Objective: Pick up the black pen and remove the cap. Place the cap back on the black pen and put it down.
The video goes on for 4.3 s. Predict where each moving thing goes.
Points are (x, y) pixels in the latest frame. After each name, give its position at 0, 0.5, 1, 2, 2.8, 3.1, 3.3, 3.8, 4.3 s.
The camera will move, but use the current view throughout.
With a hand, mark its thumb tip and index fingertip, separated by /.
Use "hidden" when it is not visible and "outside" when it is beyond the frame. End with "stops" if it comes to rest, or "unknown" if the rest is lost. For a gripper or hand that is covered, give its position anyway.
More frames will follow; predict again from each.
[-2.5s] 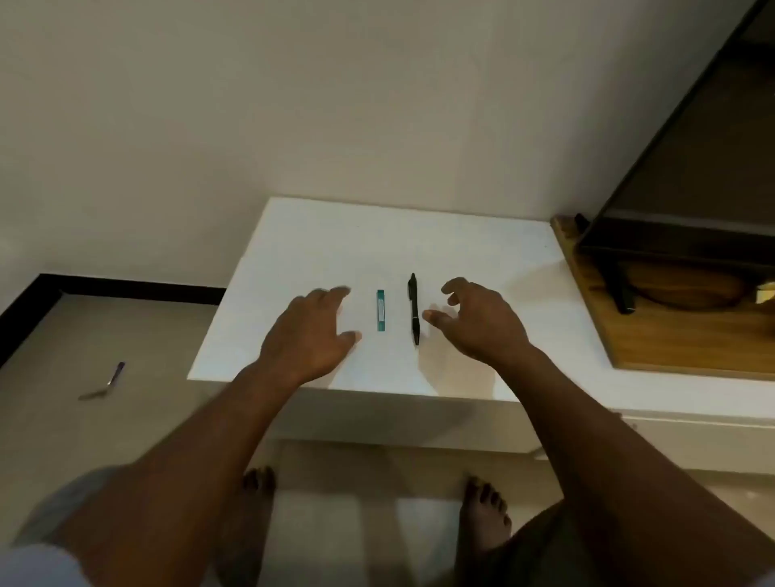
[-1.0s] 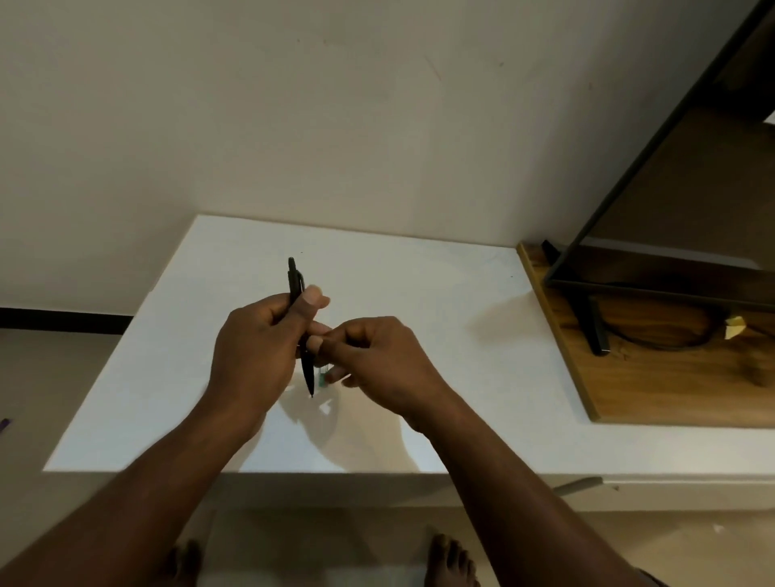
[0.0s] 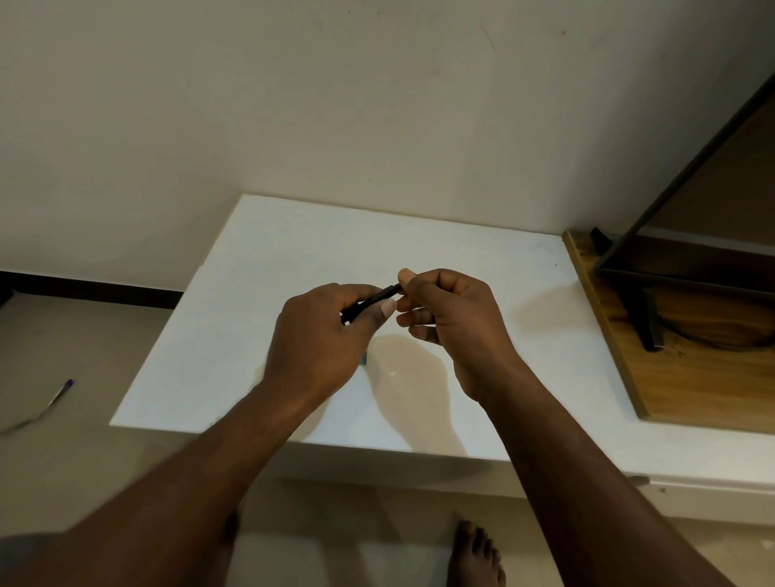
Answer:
black mechanical pencil (pen): (367, 304) (363, 303) (366, 302) (353, 298) (348, 298) (347, 298) (351, 300) (353, 304) (357, 303)
small black pen cap: (397, 288) (399, 290) (406, 290) (453, 277) (466, 313) (471, 325) stops
left hand: (381, 294)/(378, 283) (377, 295)/(373, 278) (380, 296)/(374, 278) (366, 291)/(365, 278) (361, 293)/(358, 279) (362, 292)/(358, 279) (364, 293)/(365, 281) (368, 300)/(361, 282) (370, 299)/(364, 282)
right hand: (406, 272)/(401, 293) (405, 277)/(406, 296) (411, 278)/(411, 296) (465, 273)/(463, 287) (475, 318)/(474, 323) (467, 296)/(484, 292) (458, 274)/(467, 292) (397, 284)/(396, 299) (401, 287)/(400, 297)

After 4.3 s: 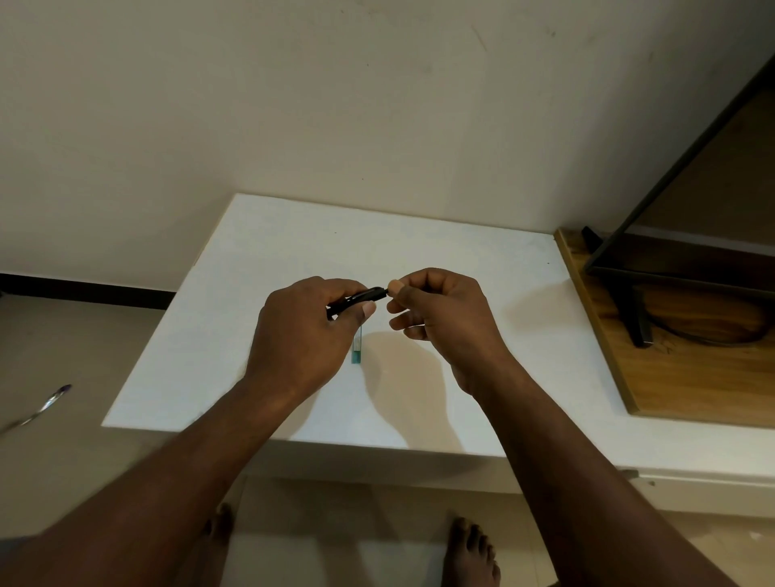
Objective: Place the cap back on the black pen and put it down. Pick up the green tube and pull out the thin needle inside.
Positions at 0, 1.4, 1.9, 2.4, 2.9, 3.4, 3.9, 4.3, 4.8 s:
black mechanical pencil (pen): (351, 300) (355, 304) (382, 340) (396, 353) stops
tiny pale eraser plug: (389, 292) (425, 270) (429, 270) (441, 268) (487, 271) (462, 299) (443, 320) stops
left hand: (365, 296)/(358, 280) (352, 306)/(359, 301) (392, 318)/(377, 336) (407, 327)/(388, 338) (402, 313)/(376, 337) (375, 307)/(351, 332) (371, 309)/(349, 335) (369, 311)/(351, 292) (368, 324)/(351, 300)
right hand: (395, 285)/(394, 294) (433, 269)/(427, 276) (437, 268)/(431, 274) (447, 268)/(442, 276) (491, 266)/(490, 279) (453, 310)/(458, 314) (451, 308)/(458, 311) (464, 279)/(468, 283) (451, 319)/(445, 319)

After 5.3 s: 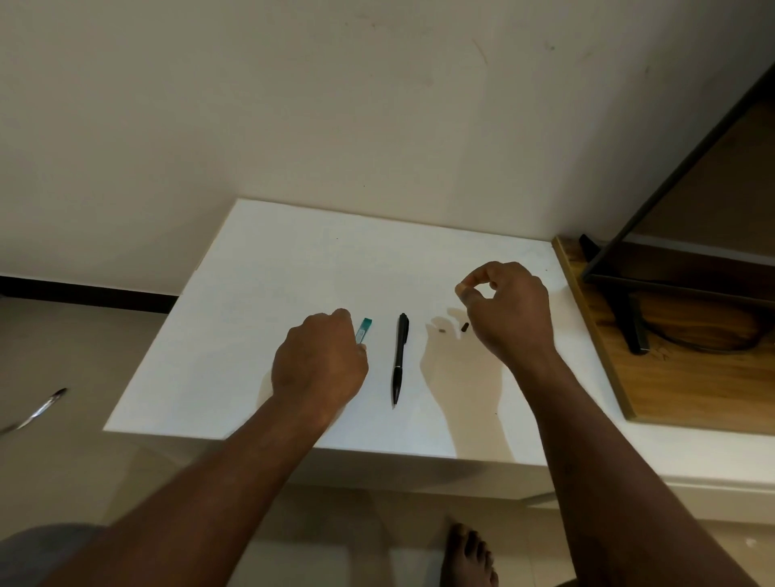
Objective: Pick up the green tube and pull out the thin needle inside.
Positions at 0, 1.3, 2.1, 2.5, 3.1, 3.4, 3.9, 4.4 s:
translucent green tube: (361, 335) (428, 314) (422, 306) (421, 299) (421, 282) (425, 287) (426, 293) (422, 301)
small green tube cap: (367, 321) (408, 299) (409, 294) hidden hidden hidden hidden hidden
left hand: (360, 338)/(345, 337) (399, 314)/(387, 319) (391, 311)/(387, 300) (377, 305)/(377, 289) (364, 288)/(363, 262) (362, 284)/(368, 263) (355, 279)/(369, 269) (353, 281)/(365, 266)
right hand: (462, 285)/(463, 287) (412, 288)/(410, 288) (411, 291)/(414, 294) (415, 288)/(426, 284) (444, 262)/(412, 293) (452, 259)/(409, 295) (436, 276)/(407, 302) (423, 298)/(397, 307)

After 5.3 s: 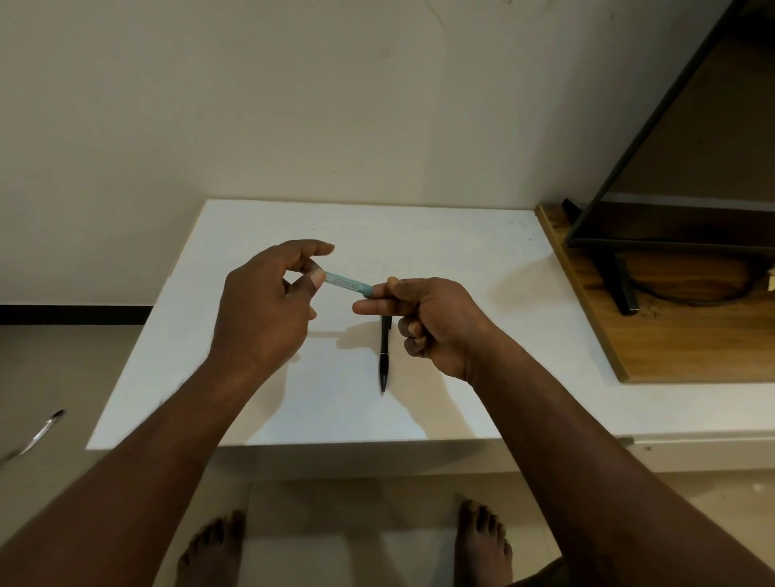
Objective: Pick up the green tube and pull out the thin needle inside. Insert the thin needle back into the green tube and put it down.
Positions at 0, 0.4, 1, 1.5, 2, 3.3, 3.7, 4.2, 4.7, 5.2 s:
translucent green tube: (344, 282) (342, 282) (351, 280) (351, 276) (349, 271) (392, 344) (361, 293) (363, 299) (357, 301) (335, 283)
small green tube cap: hidden hidden hidden hidden (446, 290) hidden (352, 285) (360, 287) (360, 281) (361, 273)
thin needle-like pencil lead: hidden hidden hidden (389, 257) (453, 236) (394, 281) hidden hidden hidden hidden
left hand: (312, 269)/(328, 251) (309, 270)/(326, 256) (320, 285)/(334, 274) (325, 286)/(336, 279) (328, 290)/(340, 281) (382, 327)/(377, 343) (349, 282)/(354, 294) (353, 289)/(357, 298) (346, 283)/(354, 293) (313, 267)/(322, 279)
right hand: (397, 286)/(372, 298) (389, 295)/(371, 297) (381, 259)/(387, 274) (408, 236)/(408, 259) (450, 235)/(445, 251) (393, 288)/(393, 298) (411, 264)/(403, 268) (364, 277)/(354, 291) (364, 281)/(354, 279) (367, 270)/(375, 275)

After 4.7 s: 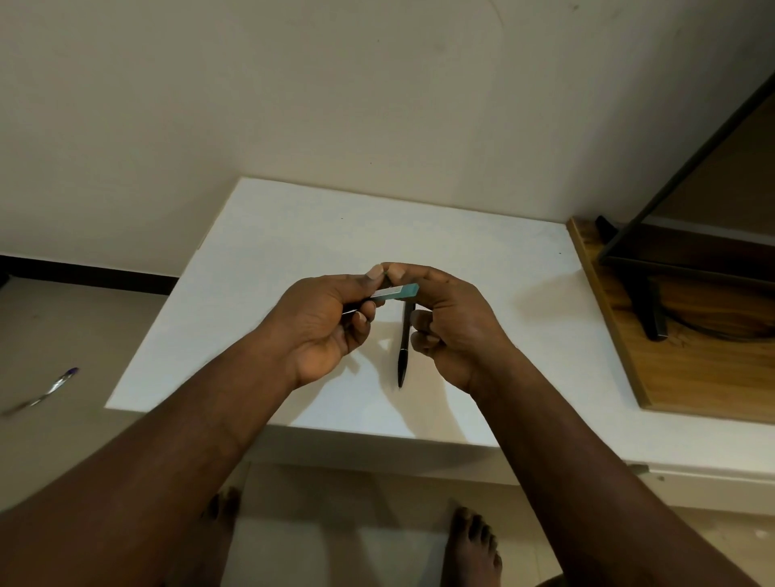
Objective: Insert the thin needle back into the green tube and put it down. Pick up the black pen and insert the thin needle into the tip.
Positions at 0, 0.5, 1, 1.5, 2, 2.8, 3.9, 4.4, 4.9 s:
black mechanical pencil (pen): (404, 341) (404, 341) (404, 341) (404, 341) (404, 341) (404, 341) (404, 341) (411, 345) (413, 311)
translucent green tube: (389, 294) (368, 274) (365, 277) (374, 277) (394, 290) (345, 334) hidden (342, 318) hidden
small green tube cap: (394, 274) (396, 267) (393, 275) (401, 277) (409, 281) (353, 312) hidden (343, 310) hidden
left hand: (379, 275)/(386, 286) (348, 255)/(354, 268) (344, 254)/(348, 263) (355, 255)/(353, 262) (380, 295)/(382, 297) (350, 335)/(313, 341) (387, 325)/(368, 330) (426, 349)/(393, 338) (389, 317)/(378, 324)
right hand: (397, 275)/(387, 272) (403, 264)/(410, 270) (400, 272)/(405, 277) (403, 273)/(414, 278) (416, 267)/(422, 272) (434, 318)/(415, 287) (448, 267)/(442, 265) (464, 261)/(449, 268) (472, 249)/(462, 259)

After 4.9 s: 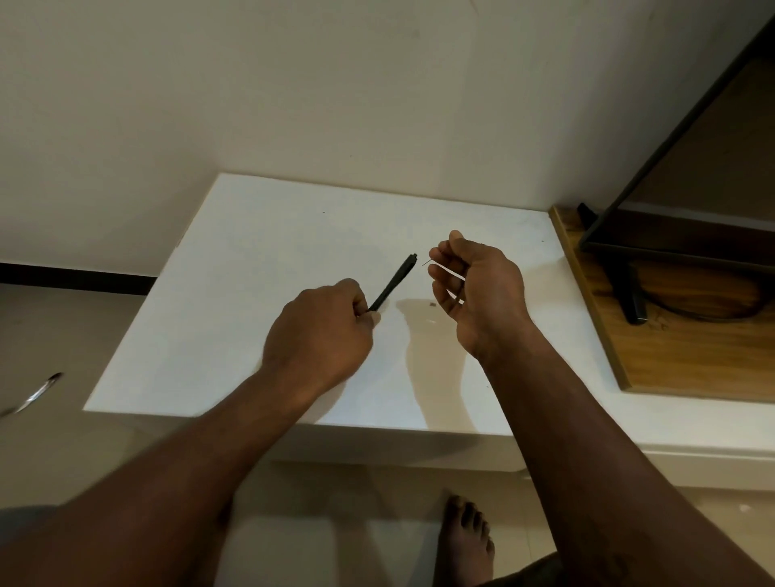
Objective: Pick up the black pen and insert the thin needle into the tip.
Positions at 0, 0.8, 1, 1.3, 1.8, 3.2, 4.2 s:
black mechanical pencil (pen): (380, 300) (385, 298) (385, 295) (393, 294) (404, 301) (402, 300) (402, 288)
thin needle-like pencil lead: (430, 260) (443, 252) (446, 252) (450, 250) (445, 241) (440, 241) hidden
left hand: (369, 309)/(359, 317) (369, 304)/(363, 310) (371, 304)/(363, 309) (387, 315)/(379, 314) (396, 324)/(390, 316) (394, 321)/(388, 315) (395, 311)/(387, 306)
right hand: (451, 239)/(440, 249) (470, 226)/(459, 237) (472, 225)/(460, 237) (475, 221)/(460, 233) (468, 205)/(460, 223) (459, 208)/(451, 224) (426, 222)/(420, 228)

